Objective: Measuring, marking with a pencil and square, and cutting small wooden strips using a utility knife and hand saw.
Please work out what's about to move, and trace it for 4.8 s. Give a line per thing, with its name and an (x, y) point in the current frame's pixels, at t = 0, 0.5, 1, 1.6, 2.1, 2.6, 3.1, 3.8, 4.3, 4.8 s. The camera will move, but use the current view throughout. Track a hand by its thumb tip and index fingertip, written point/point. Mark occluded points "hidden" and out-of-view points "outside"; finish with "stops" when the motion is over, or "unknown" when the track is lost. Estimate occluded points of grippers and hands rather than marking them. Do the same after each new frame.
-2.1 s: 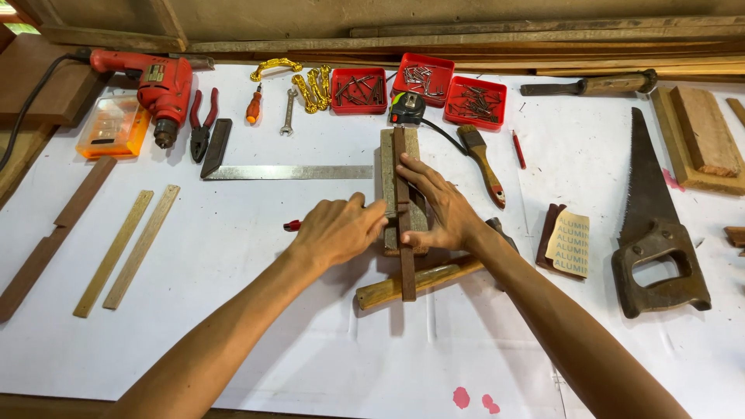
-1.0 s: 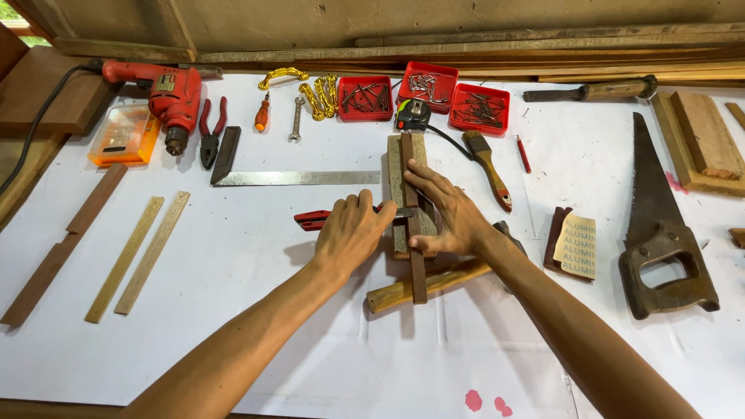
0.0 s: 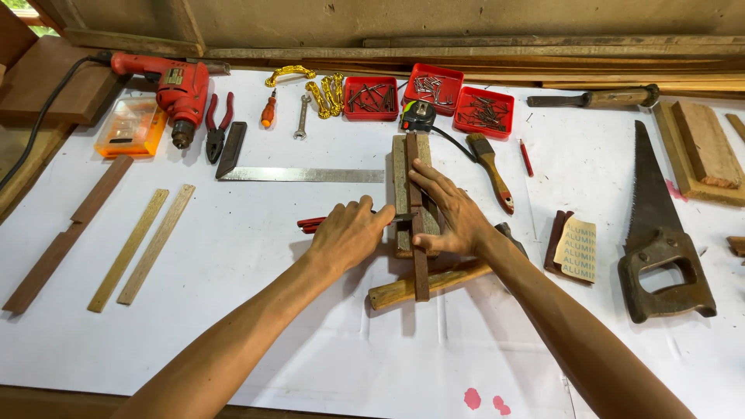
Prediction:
red utility knife: (352, 222) (359, 215) (358, 221) (351, 220) (355, 225) (356, 223) (355, 220) (309, 237) (289, 258) (286, 260)
left hand: (376, 221)/(379, 217) (381, 213)/(382, 213) (377, 220)/(380, 219) (396, 221)/(383, 215) (396, 233)/(379, 224) (396, 227)/(382, 217) (391, 225)/(377, 215) (342, 238)/(330, 224) (315, 264)/(306, 240) (183, 303)/(172, 281)
right hand: (413, 244)/(413, 172) (415, 246)/(414, 174) (414, 246)/(415, 174) (417, 236)/(413, 170) (406, 228)/(417, 177) (404, 224)/(417, 175) (400, 222)/(414, 177) (369, 246)/(370, 207) (347, 268)/(345, 237) (230, 283)/(219, 252)

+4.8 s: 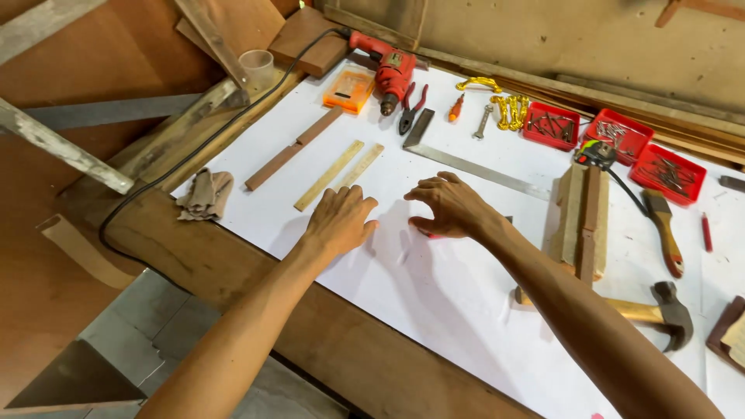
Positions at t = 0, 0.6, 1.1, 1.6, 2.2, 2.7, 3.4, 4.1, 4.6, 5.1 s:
thin light wooden strip: (355, 173) (326, 172) (333, 174) (452, 156) (562, 184) (510, 204) (517, 201) (518, 205) (514, 201) (515, 199)
left hand: (375, 225)/(370, 207) (343, 171)/(328, 168) (346, 168)/(340, 164) (493, 166)/(467, 153) (633, 209)/(583, 199) (557, 215)/(520, 212) (568, 219)/(534, 219) (580, 223)/(564, 215) (568, 224)/(561, 215) (570, 224)/(559, 216)
right hand: (413, 223)/(409, 198) (361, 158)/(347, 146) (375, 157)/(379, 155) (522, 166)/(524, 158) (639, 223)/(650, 214) (572, 255)/(583, 206) (583, 242)/(582, 205) (590, 228)/(579, 207) (578, 247)/(580, 203) (579, 245)/(581, 203)

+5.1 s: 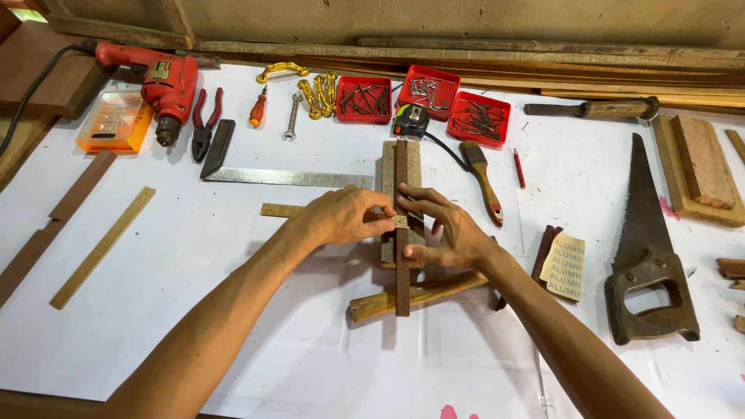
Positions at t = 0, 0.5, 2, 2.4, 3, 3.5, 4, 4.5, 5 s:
thin light wooden strip: (334, 215) (340, 217) (335, 221) (319, 227) (122, 268) (91, 265) (105, 257) stops
left hand: (392, 230)/(386, 220) (398, 228)/(389, 218) (390, 236)/(397, 221) (366, 236)/(371, 215) (152, 256)/(145, 247) (116, 237)/(113, 229) (130, 258)/(121, 240) (264, 240)/(260, 212) (393, 240)/(368, 226)
right hand: (404, 254)/(401, 200) (414, 224)/(403, 199) (408, 228)/(402, 207) (398, 239)/(389, 207) (187, 236)/(181, 224) (124, 249)/(123, 208) (194, 256)/(177, 217) (370, 232)/(355, 185) (410, 238)/(400, 199)

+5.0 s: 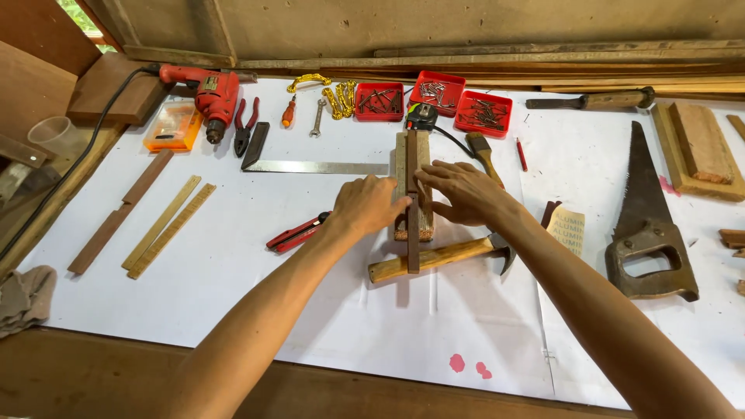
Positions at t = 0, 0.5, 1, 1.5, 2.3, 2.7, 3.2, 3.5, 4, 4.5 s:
red utility knife: (303, 233) (303, 233) (303, 233) (303, 233) (297, 235) (301, 232) (304, 233) (312, 226) (370, 207) (367, 208)
left hand: (410, 205)/(388, 195) (419, 201)/(412, 190) (418, 201)/(421, 200) (389, 195)/(381, 179) (281, 231)/(272, 235) (283, 235)/(278, 224) (297, 250)/(289, 238) (308, 240)/(301, 216) (379, 219)/(377, 201) (402, 207)/(376, 206)
right hand: (426, 207)/(417, 174) (426, 206)/(417, 170) (426, 208)/(415, 174) (422, 199)/(413, 170) (324, 237)/(311, 219) (322, 228)/(308, 212) (323, 230)/(317, 223) (331, 228)/(328, 221) (395, 219)/(387, 193) (414, 215)/(417, 161)

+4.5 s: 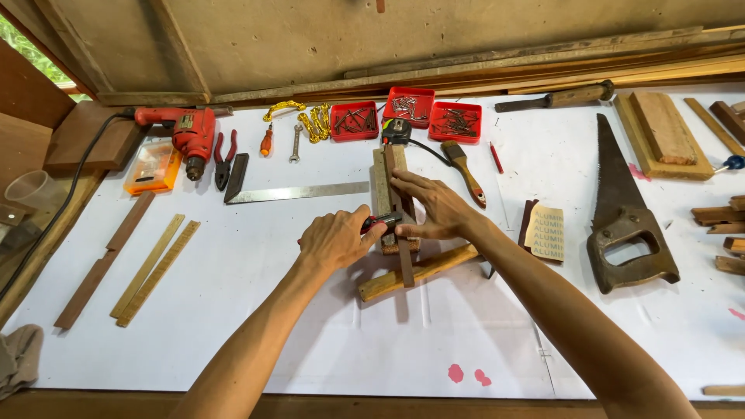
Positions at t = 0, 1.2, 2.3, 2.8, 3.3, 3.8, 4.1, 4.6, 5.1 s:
red utility knife: (352, 230) (363, 220) (354, 229) (347, 207) (350, 168) (351, 210) (349, 219) (348, 191) (351, 163)
left hand: (385, 227)/(360, 228) (388, 204)/(374, 230) (386, 213)/(372, 230) (386, 199)/(366, 203) (386, 155)/(368, 162) (388, 201)/(368, 205) (388, 213)/(369, 217) (384, 182)/(367, 191) (382, 151)/(367, 160)
right hand: (398, 234)/(396, 180) (400, 236)/(396, 181) (396, 235)/(394, 181) (395, 228)/(401, 165) (396, 223)/(403, 163) (401, 228)/(404, 177) (411, 249)/(400, 206) (397, 222)/(397, 179) (399, 210)/(393, 150)

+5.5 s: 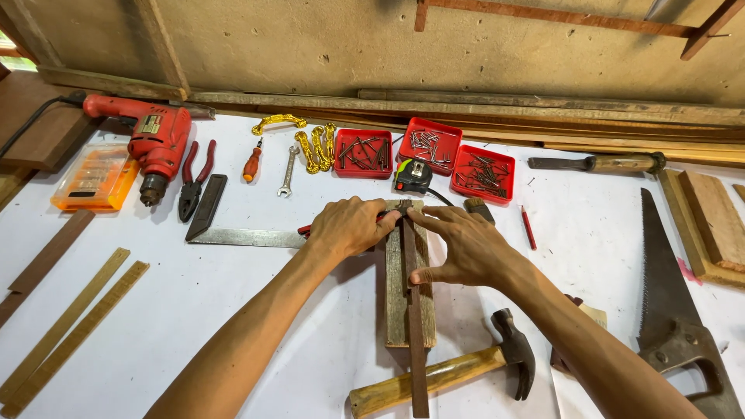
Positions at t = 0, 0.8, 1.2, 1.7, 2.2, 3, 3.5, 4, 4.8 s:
red utility knife: (354, 220) (345, 275) (351, 260) (351, 257) (356, 257) (342, 278) (349, 253) (343, 273) (163, 319)
left hand: (398, 215)/(376, 221) (396, 270)/(370, 270) (402, 259)/(376, 263) (402, 258)/(376, 258) (410, 262)/(381, 260) (397, 277)/(373, 275) (397, 254)/(374, 258) (401, 269)/(374, 265) (207, 320)/(192, 296)
right hand: (413, 291)/(412, 213) (409, 278)/(412, 254) (409, 287)/(417, 253) (410, 287)/(417, 250) (412, 291)/(420, 261) (400, 306)/(411, 271) (405, 282)/(416, 250) (411, 281)/(414, 260) (252, 331)/(247, 261)

